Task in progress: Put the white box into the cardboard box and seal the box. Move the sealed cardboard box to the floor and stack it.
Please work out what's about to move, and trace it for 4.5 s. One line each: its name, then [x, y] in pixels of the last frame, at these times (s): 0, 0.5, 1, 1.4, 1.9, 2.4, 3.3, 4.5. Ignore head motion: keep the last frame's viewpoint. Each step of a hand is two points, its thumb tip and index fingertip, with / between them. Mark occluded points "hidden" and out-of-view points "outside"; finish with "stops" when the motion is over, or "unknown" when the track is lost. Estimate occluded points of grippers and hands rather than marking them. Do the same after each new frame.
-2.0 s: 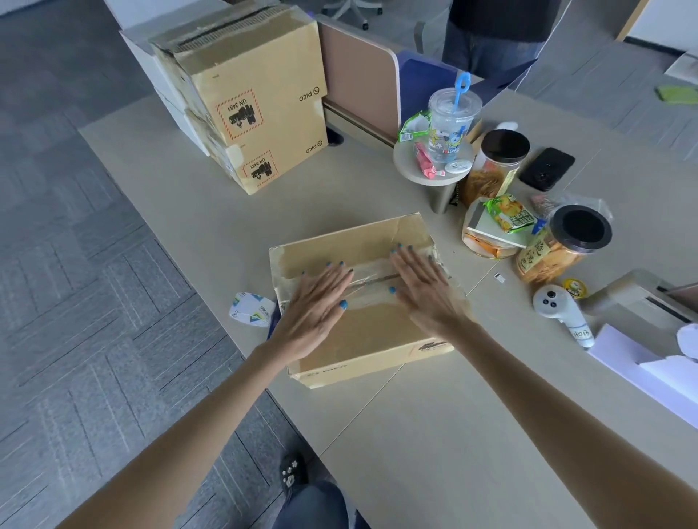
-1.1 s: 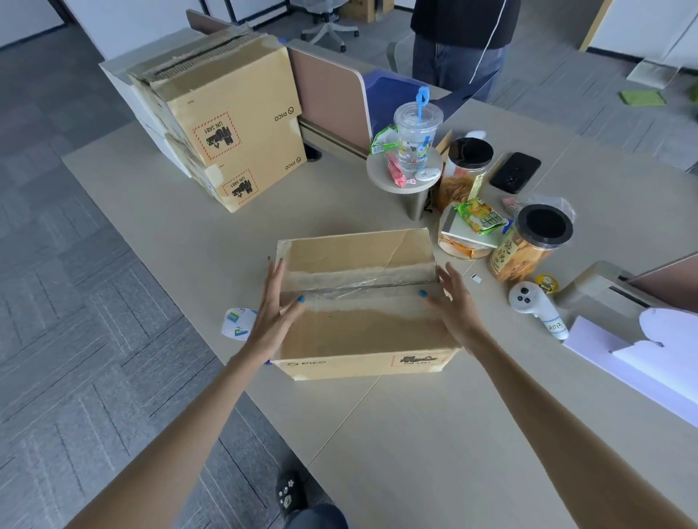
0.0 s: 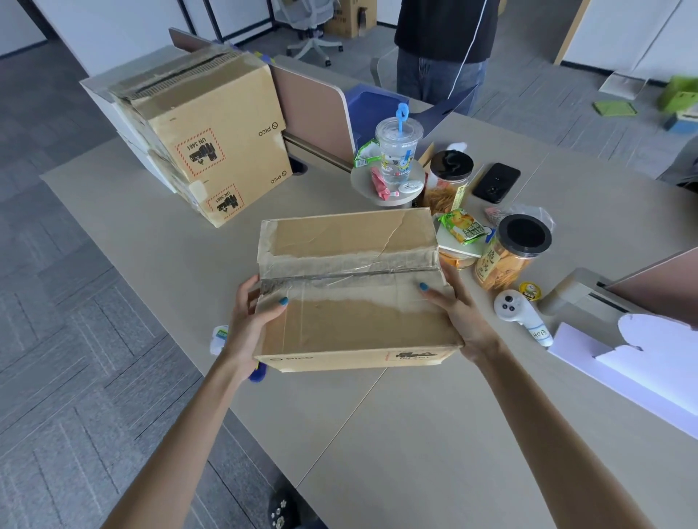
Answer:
taped brown cardboard box: [353, 286] [264, 244] outside outside outside outside outside [79, 18]
left hand: [288, 305]/[269, 275] [176, 268]/[143, 223] outside outside outside outside outside [73, 9]/[89, 1]
right hand: [423, 288]/[431, 258] [353, 246]/[371, 209] [79, 223]/[87, 182] outside outside outside outside [73, 31]/[83, 29]

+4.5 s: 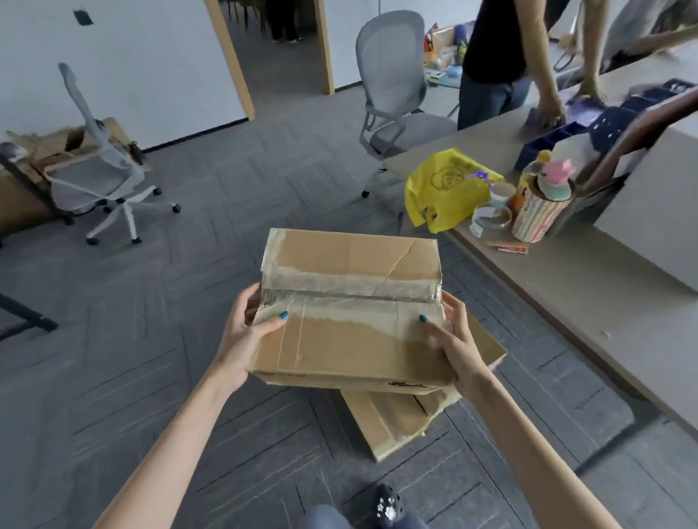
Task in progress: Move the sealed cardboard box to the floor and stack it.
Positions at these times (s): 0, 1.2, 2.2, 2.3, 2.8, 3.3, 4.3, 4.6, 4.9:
taped brown cardboard box: [351, 308] [351, 359] [373, 397] [375, 397] [377, 397] [369, 400] stops
left hand: [291, 317]/[264, 281] [330, 328]/[341, 304] [353, 374]/[361, 356] [356, 373]/[362, 356] [358, 372]/[364, 353] [354, 375]/[358, 359] [333, 358]/[358, 350] [386, 369]/[418, 362] [491, 423]/[528, 420]
right hand: [422, 319]/[436, 292] [373, 404]/[398, 405] [391, 429]/[409, 429] [392, 428]/[410, 428] [395, 426]/[415, 428] [387, 431]/[407, 436] [344, 392]/[369, 380] [402, 412]/[433, 402] [526, 480]/[564, 473]

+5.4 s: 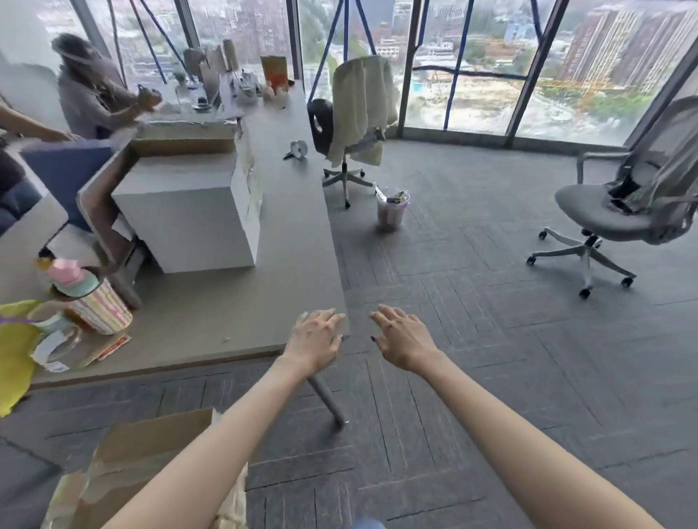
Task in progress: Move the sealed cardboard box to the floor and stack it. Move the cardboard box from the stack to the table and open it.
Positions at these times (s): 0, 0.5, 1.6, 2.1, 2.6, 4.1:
brown cardboard box with torn flaps: [194, 140] [194, 140] [194, 140] [194, 140] [203, 145] [249, 147]
left hand: [341, 333]/[343, 309] [359, 221]/[356, 212] [288, 127]/[275, 130] [221, 120]/[203, 128] [217, 131]/[200, 138] [271, 140]/[254, 143]
right hand: [374, 332]/[370, 309] [386, 219]/[380, 209] [296, 122]/[284, 116] [232, 106]/[227, 104] [230, 118]/[224, 120] [269, 129]/[261, 128]

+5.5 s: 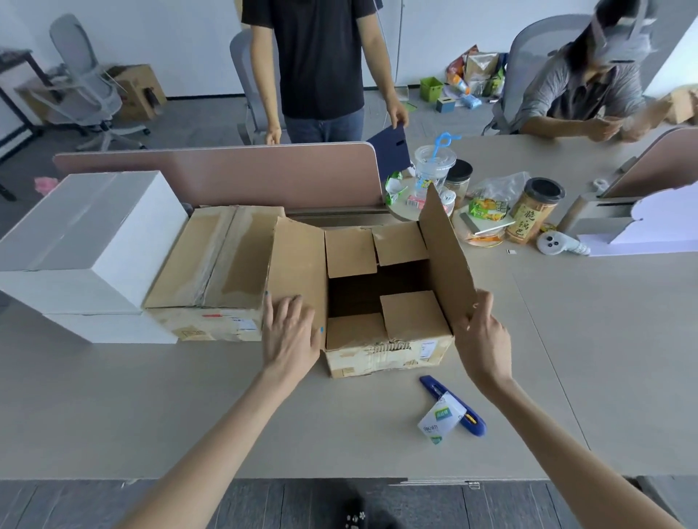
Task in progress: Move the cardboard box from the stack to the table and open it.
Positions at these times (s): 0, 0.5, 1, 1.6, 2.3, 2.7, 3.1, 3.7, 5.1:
brown cardboard box with torn flaps: [380, 297] [401, 302] [378, 304] [372, 299] [373, 298] [374, 312] [378, 331] [378, 326] [366, 285]
left hand: [312, 339]/[305, 325] [341, 329]/[344, 296] [315, 330]/[318, 298] [320, 325]/[324, 299] [351, 293]/[347, 289] [342, 335]/[341, 337] [338, 434]/[342, 408] [345, 367]/[351, 345] [333, 205]/[334, 174]
right hand: [473, 327]/[474, 301] [516, 332]/[505, 283] [449, 323]/[446, 319] [433, 320]/[430, 292] [392, 294]/[396, 280] [401, 332]/[406, 336] [393, 432]/[391, 402] [396, 357]/[388, 340] [387, 209]/[391, 175]

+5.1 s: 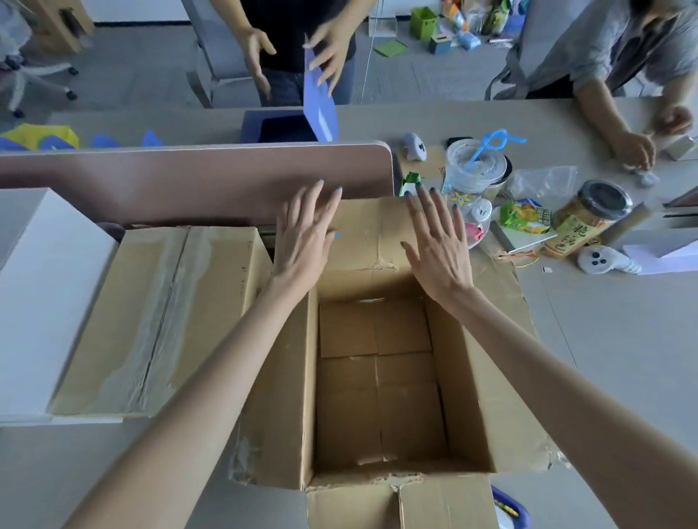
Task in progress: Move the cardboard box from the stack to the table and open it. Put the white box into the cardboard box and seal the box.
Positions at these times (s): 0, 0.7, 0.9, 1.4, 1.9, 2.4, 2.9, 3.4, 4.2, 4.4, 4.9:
brown cardboard box with torn flaps: [384, 365] [379, 380] [379, 380] [372, 383] [373, 377] [376, 374] [387, 358] stops
white box: [38, 289] [38, 289] [38, 289] [38, 289] [38, 289] [38, 289] [38, 289] [38, 289] [25, 287] [35, 286] [14, 279]
left hand: [329, 235]/[331, 191] [304, 301]/[320, 266] [318, 291]/[318, 281] [296, 288]/[298, 289] [309, 274]/[311, 271] [321, 282]/[321, 259] [293, 357]/[296, 315] outside/[35, 465] outside outside outside
right hand: [408, 242]/[416, 194] [405, 296]/[392, 257] [405, 292]/[392, 261] [399, 283]/[379, 263] [398, 280]/[380, 265] [396, 280]/[383, 261] [352, 357]/[345, 316] [145, 499]/[128, 439] outside outside outside

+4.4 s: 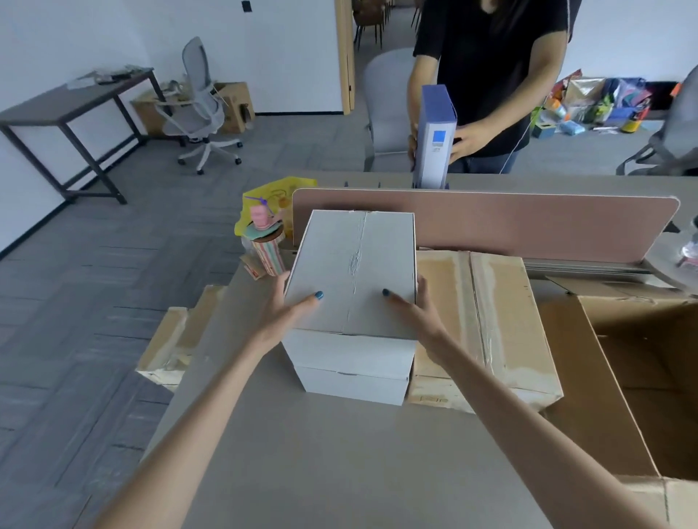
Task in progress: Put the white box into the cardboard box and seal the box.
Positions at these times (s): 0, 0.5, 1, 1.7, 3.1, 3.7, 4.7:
brown cardboard box with torn flaps: [643, 382] [643, 382] [643, 382] [643, 382] [643, 382] [643, 382] [668, 423]
white box: [353, 284] [360, 275] [454, 247] outside outside [693, 387] outside
left hand: [319, 299]/[303, 275] [324, 298]/[307, 268] [432, 291]/[410, 247] outside outside/[657, 370] [696, 447]/[653, 398] [633, 520]/outside
right hand: [386, 294]/[402, 279] [393, 297]/[413, 267] [538, 295]/[570, 245] outside outside outside outside

